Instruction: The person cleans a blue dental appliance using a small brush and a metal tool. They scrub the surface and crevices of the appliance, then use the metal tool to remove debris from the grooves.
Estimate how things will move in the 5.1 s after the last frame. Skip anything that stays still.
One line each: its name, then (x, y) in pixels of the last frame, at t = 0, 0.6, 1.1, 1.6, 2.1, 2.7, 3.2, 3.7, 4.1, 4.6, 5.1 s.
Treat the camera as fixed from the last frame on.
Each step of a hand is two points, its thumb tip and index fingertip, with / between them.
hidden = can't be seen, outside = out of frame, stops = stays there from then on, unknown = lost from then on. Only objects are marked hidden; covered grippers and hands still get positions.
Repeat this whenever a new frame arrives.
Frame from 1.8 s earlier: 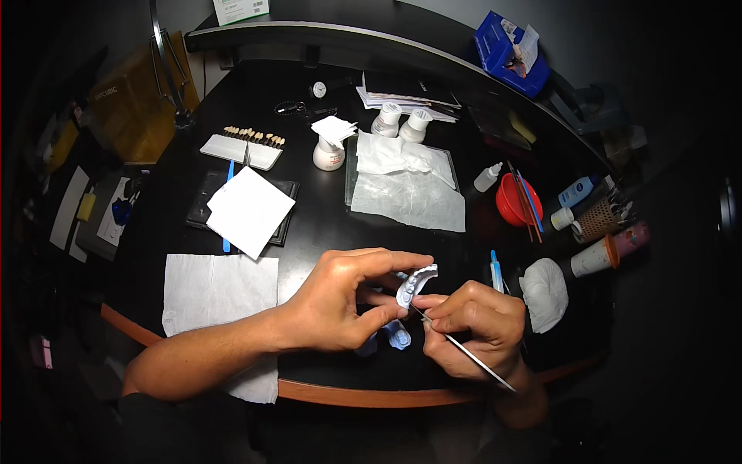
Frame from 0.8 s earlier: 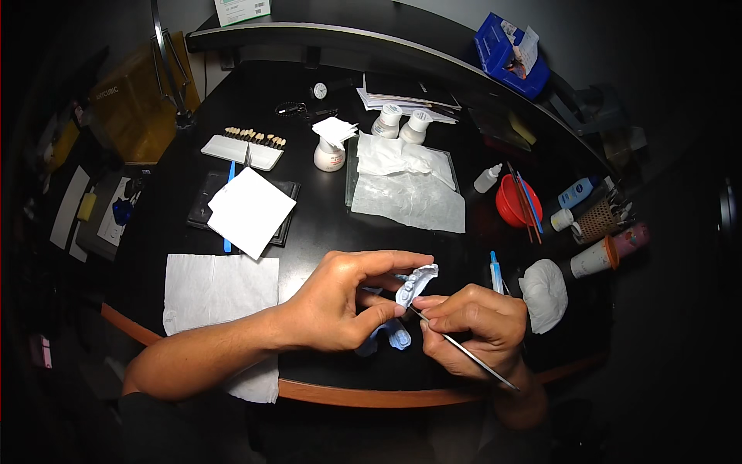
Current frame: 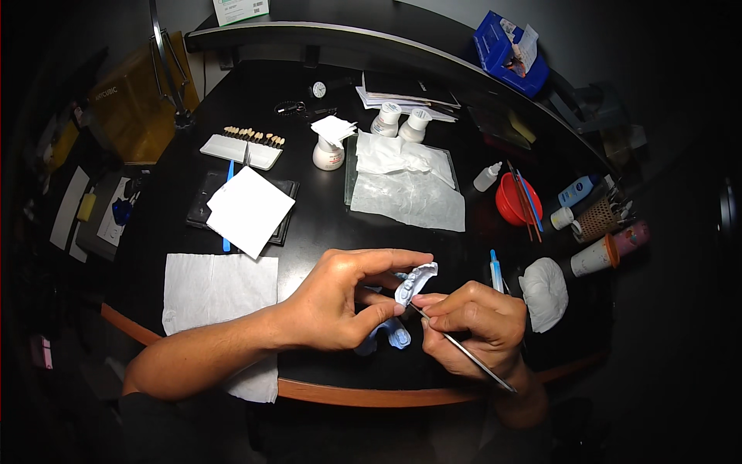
pale blue partial dental model: (414, 282) (415, 283) (415, 281) (418, 285) (412, 281) (412, 278) (413, 282) (415, 282) (413, 285) (415, 280) (391, 247)
metal scalpel: (463, 349) (468, 346) (468, 342) (469, 350) (466, 345) (462, 348) (464, 348) (474, 339) (468, 345) (473, 338) (520, 313)
left hand: (395, 307)/(429, 257) (397, 310)/(427, 258) (400, 310)/(426, 256) (400, 311)/(426, 256) (400, 311)/(424, 255) (401, 309)/(423, 254) (398, 310)/(429, 258) (398, 311)/(430, 258) (400, 313)/(425, 259) (404, 311)/(424, 255) (388, 281)/(396, 222)
right hand: (425, 323)/(433, 322) (428, 319)/(439, 318) (429, 316)/(440, 315) (430, 320)/(437, 318) (428, 320)/(437, 318) (426, 322)/(433, 320) (424, 327)/(432, 322) (432, 320)/(441, 317) (429, 319)/(438, 316) (431, 316)/(440, 313) (485, 268)/(473, 269)

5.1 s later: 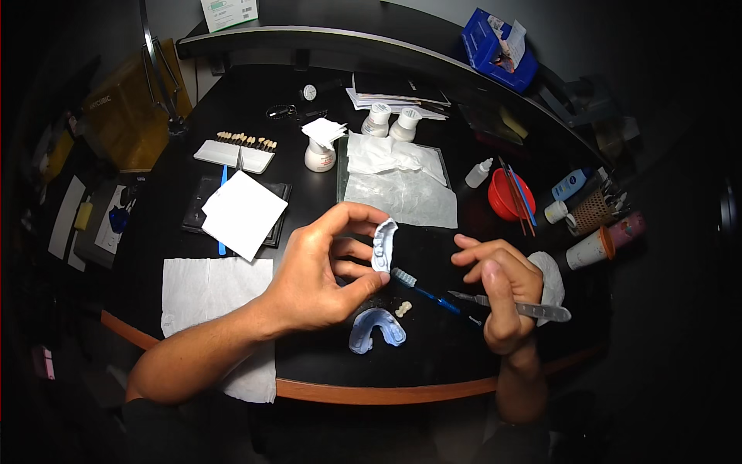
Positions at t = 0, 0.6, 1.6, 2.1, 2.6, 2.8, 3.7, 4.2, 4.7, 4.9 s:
pale blue partial dental model: (383, 246) (377, 240) (387, 260) (381, 250) (365, 236) (371, 248) (369, 256) (362, 241) (363, 242) (362, 236)
metal scalpel: (512, 306) (438, 290) (460, 297) (464, 293) (457, 287) (449, 289) (432, 296) (444, 285) (434, 300) (433, 284)
blue toothbrush: (435, 297) (426, 289) (435, 296) (433, 282) (432, 276) (419, 269) (409, 281) (430, 272) (411, 282) (423, 274)
left hand: (380, 279)/(386, 221) (377, 273)/(385, 210) (386, 288)/(393, 232) (386, 281)/(384, 223) (379, 263)/(355, 214) (382, 266)/(363, 224) (380, 272)/(361, 242) (376, 261)/(356, 226) (380, 267)/(356, 227) (380, 263)/(353, 214)
right hand: (476, 263)/(464, 264) (442, 296)/(442, 290) (468, 301)/(444, 293) (464, 296)/(447, 288) (459, 293)/(444, 288) (448, 291)/(431, 282) (447, 299)/(421, 288) (456, 296)/(443, 292) (445, 306)/(426, 298) (443, 290)/(437, 290)

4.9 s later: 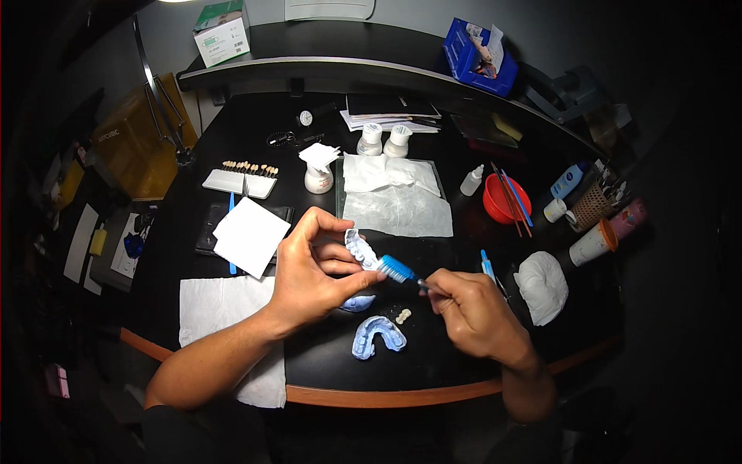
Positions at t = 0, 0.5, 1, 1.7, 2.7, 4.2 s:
pale blue partial dental model: (361, 249) (361, 244) (373, 247) (383, 257) (386, 262) (391, 273)
metal scalpel: (431, 290) (445, 278) (439, 293) (471, 308) (458, 310) (441, 337)
blue toothbrush: (416, 280) (427, 262) (407, 319) stops
left hand: (379, 273)/(350, 229) (379, 269)/(350, 223) (383, 277)/(363, 218) (385, 290)/(376, 230) (396, 295)/(388, 230) (387, 304)/(396, 245)
right hand: (441, 295)/(435, 296) (446, 284)/(443, 284) (446, 299)/(448, 298) (494, 291)/(453, 291) (427, 308)/(430, 289) (406, 321)/(412, 307)

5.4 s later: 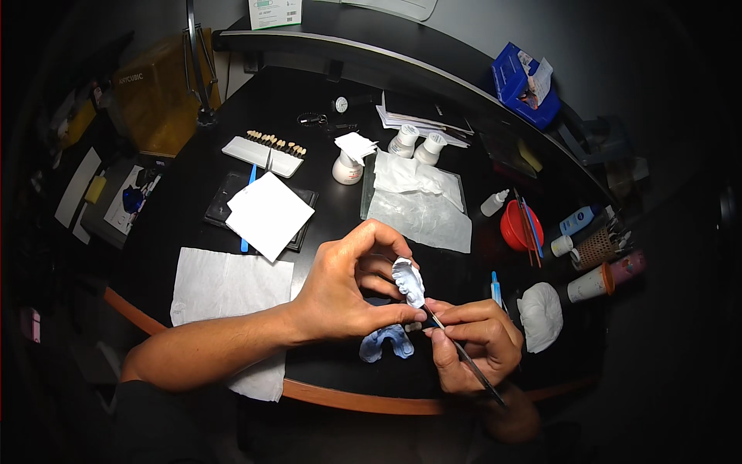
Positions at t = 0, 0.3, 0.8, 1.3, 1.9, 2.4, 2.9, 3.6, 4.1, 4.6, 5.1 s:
pale blue partial dental model: (408, 282) (410, 279) (415, 288) (406, 288) (409, 297) (414, 296) (390, 255) (397, 273) stops
metal scalpel: (464, 354) (468, 354) (463, 351) (463, 352) (465, 352) (483, 356) (444, 327) (468, 315) (459, 312) (458, 312) (465, 305)
blue toothbrush: (444, 332) (444, 332) (444, 332) (444, 332) hidden hidden (428, 320) (446, 296) (444, 298) (442, 298) (451, 290)
left hand: (417, 317)/(406, 254) (421, 313)/(409, 252) (421, 322)/(425, 258) (415, 317)/(426, 262) (413, 324)/(431, 278) (414, 319)/(433, 270) (402, 283)/(402, 237) (393, 288)/(417, 254) (388, 292)/(417, 262) (391, 289)/(410, 257) (396, 294)/(413, 261)
right hand: (434, 328)/(446, 327) (435, 325)/(449, 323) (431, 323)/(443, 318) (432, 326)/(443, 319) (434, 326)/(445, 324) (449, 320)/(459, 320) (439, 328)/(437, 319) (449, 315)/(453, 312) (457, 313)/(451, 311) (459, 315)/(451, 310) (459, 307)/(455, 305)

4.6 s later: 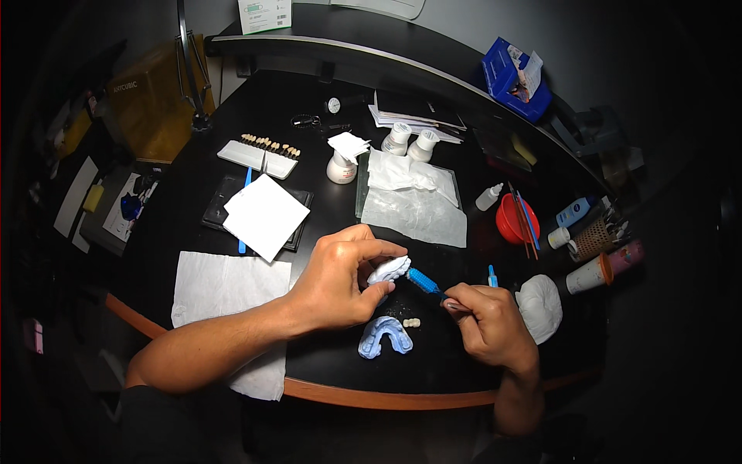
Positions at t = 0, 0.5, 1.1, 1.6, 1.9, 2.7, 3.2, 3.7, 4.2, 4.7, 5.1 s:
metal scalpel: (456, 306) (462, 299) (463, 298) (456, 304) (469, 299) (444, 311) (449, 308) (456, 303) (461, 300) (468, 302) (457, 306)
blue toothbrush: (438, 292) (445, 284) (447, 280) (439, 285) (450, 279) (426, 295) (430, 291) (439, 287) (444, 284) (449, 283) (437, 288)
right hand: (457, 309)/(449, 305) (456, 301)/(452, 299) (461, 303)/(451, 294) (457, 302)/(450, 299) (465, 301)/(457, 295) (446, 310)/(437, 305) (448, 305)/(441, 303) (458, 305)/(449, 302) (460, 299)/(451, 296) (466, 301)/(454, 291) (458, 305)/(445, 294)

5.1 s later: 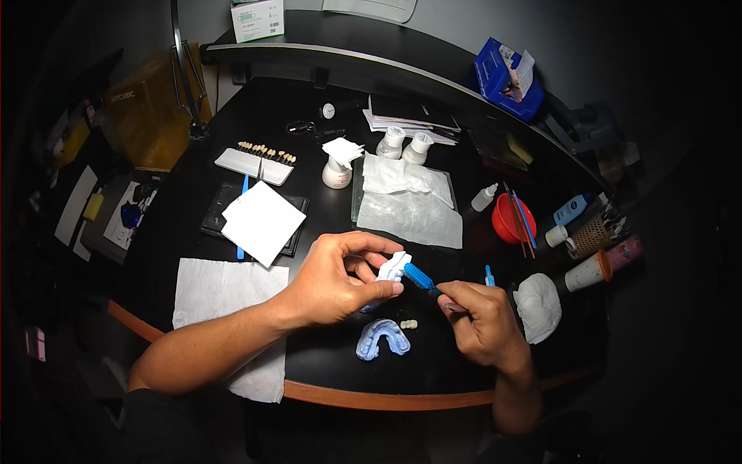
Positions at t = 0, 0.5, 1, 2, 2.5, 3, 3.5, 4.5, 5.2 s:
pale blue partial dental model: (393, 267) (387, 256) (393, 257) (392, 263) (399, 270) (407, 272) (401, 272) (395, 292) (396, 280)
metal scalpel: (453, 306) (449, 311) (464, 296) (453, 303) (446, 307) (454, 304) (454, 298) (433, 322) (447, 307)
blue toothbrush: (432, 289) (430, 293) (444, 276) (436, 290) (430, 297) (437, 294) (436, 285) (413, 307) (426, 294)
left hand: (396, 292)/(399, 255) (394, 283)/(393, 245) (394, 280)/(396, 243) (397, 295)/(405, 245) (404, 302)/(412, 247) (401, 307)/(421, 247) (403, 307)/(416, 252) (399, 318)/(398, 276) (402, 313)/(404, 263)
right hand: (454, 306)/(441, 295) (450, 307)/(440, 299) (458, 300)/(449, 294) (453, 304)/(444, 299) (444, 304)/(436, 300) (441, 301)/(437, 296) (454, 298)/(446, 292) (440, 309)/(426, 301) (445, 301)/(432, 293)

